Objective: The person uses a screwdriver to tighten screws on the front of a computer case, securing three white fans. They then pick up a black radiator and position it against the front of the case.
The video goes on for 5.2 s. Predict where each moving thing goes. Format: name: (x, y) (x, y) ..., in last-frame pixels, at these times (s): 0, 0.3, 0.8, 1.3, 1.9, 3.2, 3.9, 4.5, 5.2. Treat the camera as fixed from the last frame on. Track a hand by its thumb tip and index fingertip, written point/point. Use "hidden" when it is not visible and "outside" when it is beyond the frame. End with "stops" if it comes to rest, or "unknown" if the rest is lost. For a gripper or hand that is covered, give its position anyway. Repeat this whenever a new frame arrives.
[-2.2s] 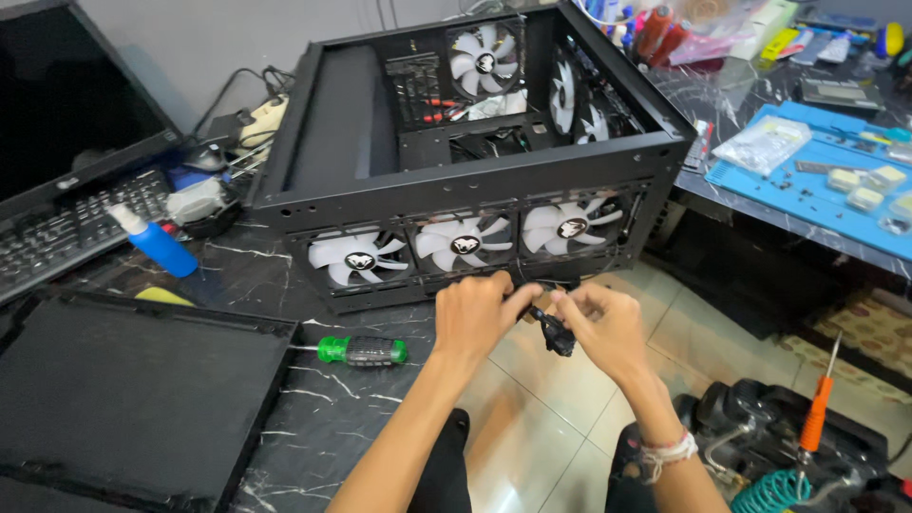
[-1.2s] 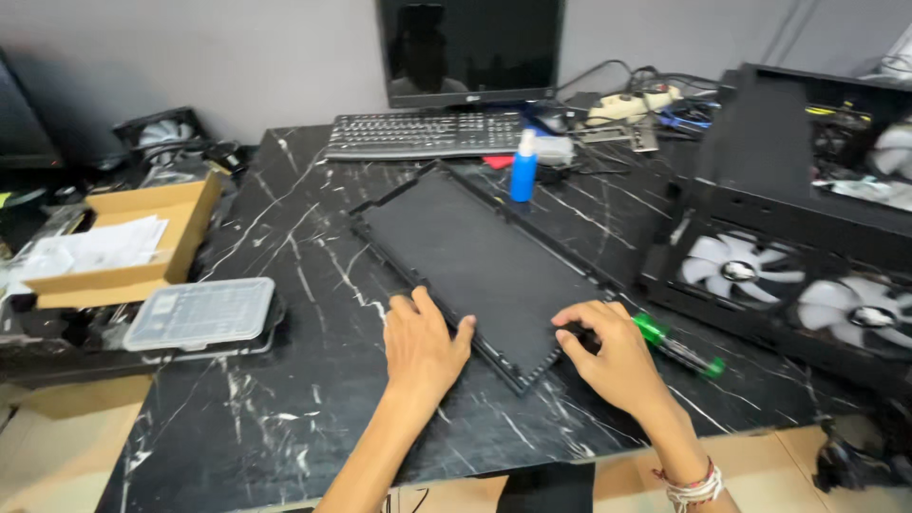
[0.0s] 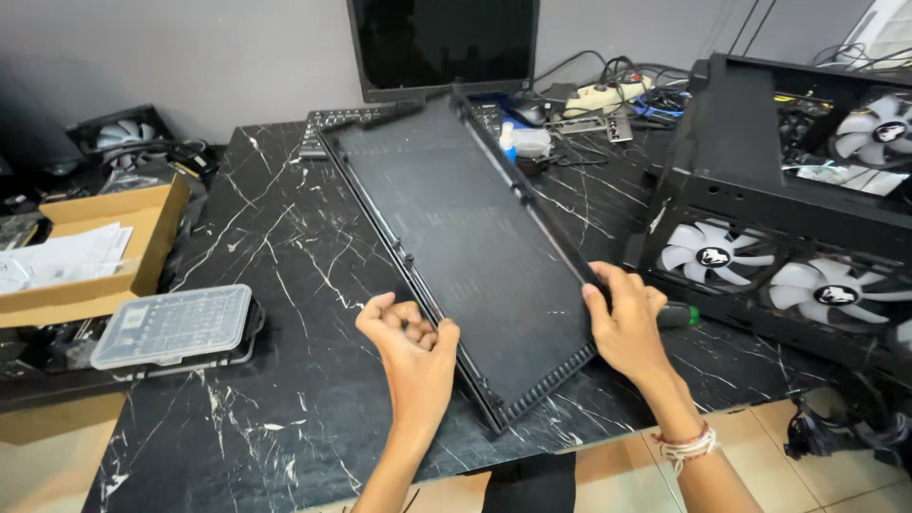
black ribbed front panel: (463, 256) (524, 266) (860, 425) (904, 350) (882, 323) (877, 316) (889, 305) (905, 307) (895, 306)
left hand: (446, 324)/(397, 302) (512, 326)/(491, 314) (703, 313)/(618, 209) (729, 285)/(651, 217) (680, 301)/(631, 263) (646, 303)/(639, 237) (702, 278)/(675, 223) (887, 208)/(812, 194) (812, 174)/(767, 188)
right hand: (589, 289)/(589, 267) (693, 322)/(690, 291) (904, 481)/(871, 484) outside outside outside outside outside outside

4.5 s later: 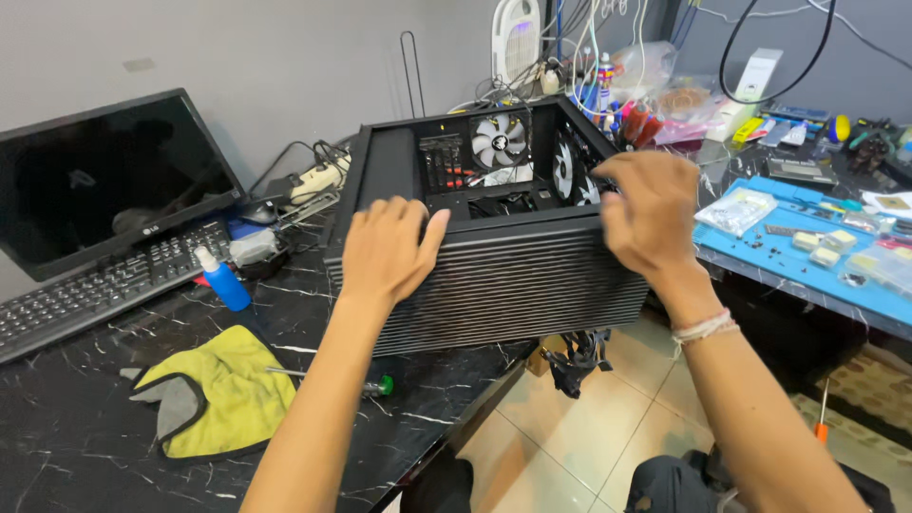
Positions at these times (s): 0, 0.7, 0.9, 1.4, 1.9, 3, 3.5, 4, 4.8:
black ribbed front panel: (496, 285) (498, 284) (499, 284) (499, 278) (500, 278) (509, 280) (501, 271) (486, 249) (475, 184)
black computer case with white fans: (484, 200) (484, 200) (484, 200) (484, 200) (484, 200) (484, 200) (486, 186) (467, 168) (429, 144)
left hand: (449, 223)/(421, 226) (397, 218)/(386, 235) (395, 219)/(386, 234) (418, 333)/(363, 292) (398, 352)/(369, 315) (532, 235)/(512, 204) (564, 219)/(509, 214) (537, 202)/(482, 197) (443, 138)/(421, 171)
right hand: (609, 194)/(596, 171) (592, 193)/(609, 211) (593, 192)/(606, 212) (591, 311)/(630, 257) (612, 325)/(626, 308) (617, 325)/(611, 330) (587, 309)/(558, 324) (603, 269)/(568, 278) (596, 192)/(553, 222)

